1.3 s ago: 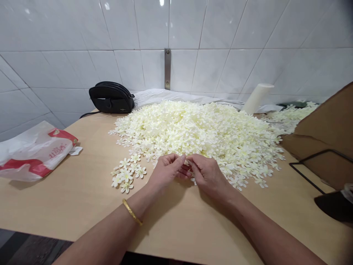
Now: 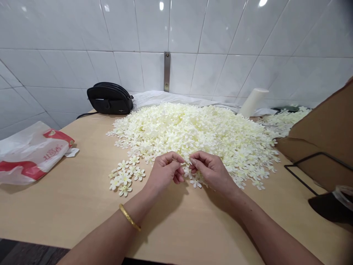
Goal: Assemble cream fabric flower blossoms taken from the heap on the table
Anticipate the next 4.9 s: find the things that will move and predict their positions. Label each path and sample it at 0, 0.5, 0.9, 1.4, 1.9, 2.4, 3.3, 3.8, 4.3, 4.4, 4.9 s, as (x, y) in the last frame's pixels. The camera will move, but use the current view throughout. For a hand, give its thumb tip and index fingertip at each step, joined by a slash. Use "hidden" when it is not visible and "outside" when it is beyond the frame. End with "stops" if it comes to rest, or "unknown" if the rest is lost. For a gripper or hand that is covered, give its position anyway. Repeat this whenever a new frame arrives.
cream fabric blossom: (187, 162) (186, 162) (212, 145) (213, 139) (189, 151) (185, 156) (189, 159) stops
left hand: (182, 165)/(183, 160) (185, 163)/(183, 165) (181, 152)/(180, 155) (183, 124)/(181, 127) (191, 152)/(185, 148) (188, 159)/(185, 161) (190, 158)/(188, 163) (185, 155)/(179, 162) (186, 162)/(186, 156) (188, 161)/(188, 161) (189, 157)/(185, 164)
right hand: (192, 161)/(189, 164) (193, 163)/(189, 168) (216, 145)/(210, 145) (216, 141)/(213, 140) (200, 157)/(193, 150) (193, 162)/(185, 162) (193, 159)/(191, 167) (195, 155)/(196, 164) (199, 158)/(193, 162) (198, 160)/(192, 164) (195, 158)/(193, 165)

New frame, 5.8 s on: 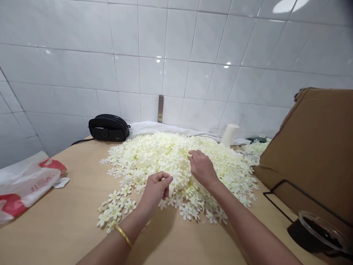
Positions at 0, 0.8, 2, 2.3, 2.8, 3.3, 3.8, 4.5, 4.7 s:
cream fabric blossom: (173, 181) (165, 182) (173, 183) (172, 188) (174, 189) (173, 187) (175, 185) (173, 188) (172, 188)
left hand: (173, 176)/(170, 183) (163, 168)/(172, 174) (175, 182)/(173, 187) (174, 186)/(172, 190) (176, 188)/(173, 190) (172, 187)/(170, 188) (176, 186)/(174, 191) stops
right hand: (192, 158)/(189, 157) (182, 185)/(177, 180) (178, 186)/(174, 187) (178, 191)/(172, 197) (179, 190)/(177, 197) (178, 184)/(175, 184) (179, 183)/(180, 189) (178, 187)/(171, 190) (176, 188)/(169, 188)

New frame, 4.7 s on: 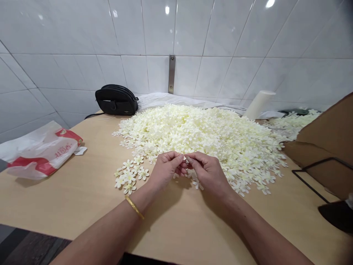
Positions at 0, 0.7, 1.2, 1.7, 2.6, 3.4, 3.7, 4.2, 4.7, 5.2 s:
cream fabric blossom: (185, 159) (189, 160) (195, 152) (214, 141) (188, 150) (190, 153) (189, 155) (187, 155) stops
left hand: (187, 156)/(185, 163) (192, 163)/(190, 165) (188, 160)/(186, 163) (195, 124)/(190, 126) (191, 151)/(191, 155) (191, 157)/(192, 159) (190, 157)/(191, 159) (189, 155)/(188, 158) (186, 153)/(185, 157) (189, 155)/(188, 160)
right hand: (190, 159)/(182, 159) (192, 160)/(184, 162) (198, 152)/(194, 154) (219, 140)/(215, 141) (196, 157)/(185, 150) (195, 156)/(190, 156) (195, 157)/(187, 160) (195, 157)/(186, 157) (201, 152)/(194, 149) (193, 158)/(184, 159)

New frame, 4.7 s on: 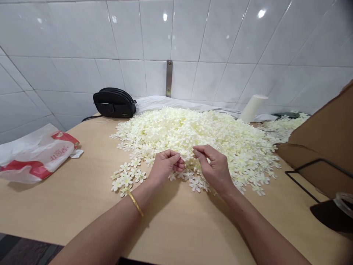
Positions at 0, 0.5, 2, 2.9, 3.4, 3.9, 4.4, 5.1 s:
left hand: (183, 155)/(182, 159) (185, 157)/(185, 162) (180, 155)/(179, 159) (180, 156)/(179, 160) (183, 159)/(183, 163) (185, 161)/(189, 165) (186, 161)/(188, 164) (180, 156)/(179, 160)
right hand: (197, 154)/(191, 152) (189, 160)/(181, 161) (202, 148)/(198, 150) (189, 160)/(182, 157) (191, 163)/(181, 160) (191, 162)/(182, 165) (191, 162)/(183, 164) (212, 130)/(207, 128)

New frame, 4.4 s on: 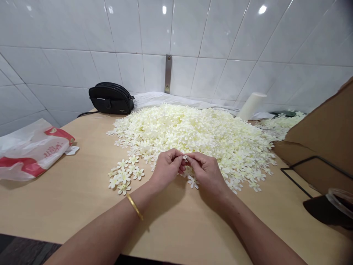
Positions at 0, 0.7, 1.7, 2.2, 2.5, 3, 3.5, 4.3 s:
cream fabric blossom: (185, 158) (180, 154) (183, 157) (184, 157) (182, 153) (181, 152) (184, 155) (178, 160)
left hand: (185, 158)/(187, 161) (179, 153)/(178, 157) (184, 157)/(185, 160) (184, 157)/(185, 161) (180, 154)/(180, 158) (183, 152)/(181, 157) (184, 151)/(184, 155) (175, 135)/(171, 143)
right hand: (190, 159)/(182, 161) (212, 127)/(206, 125) (189, 159)/(180, 160) (189, 158)/(182, 160) (203, 147)/(199, 146) (202, 126)/(197, 123) (188, 153)/(186, 156) (184, 162)/(181, 170)

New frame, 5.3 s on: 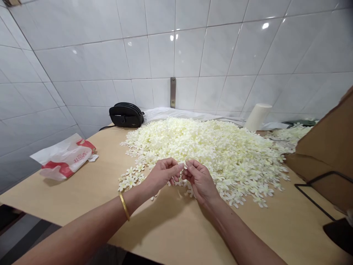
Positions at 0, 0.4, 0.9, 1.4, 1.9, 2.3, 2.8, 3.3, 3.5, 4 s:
cream fabric blossom: (185, 166) (186, 162) (183, 161) (171, 169) hidden hidden hidden hidden hidden hidden
cream fabric blossom: (142, 179) (142, 179) (142, 179) (142, 179) (142, 179) (151, 194) (160, 216) (160, 210) (160, 208) (161, 205)
left hand: (184, 165)/(181, 173) (176, 162)/(174, 165) (179, 131)/(176, 136) (176, 137)/(175, 139) (161, 156)/(159, 161) (143, 197)/(147, 194) (149, 233)/(160, 219) (152, 250)/(165, 227) (156, 246)/(166, 222) (156, 235)/(165, 211)
right hand: (187, 161)/(187, 170) (189, 160)/(188, 170) (187, 160)/(185, 168) (175, 173)/(172, 177) (184, 169)/(180, 170) (168, 183)/(165, 184) (177, 183)/(173, 187) (176, 243)/(158, 217) (176, 242)/(157, 214) (168, 235)/(153, 210)

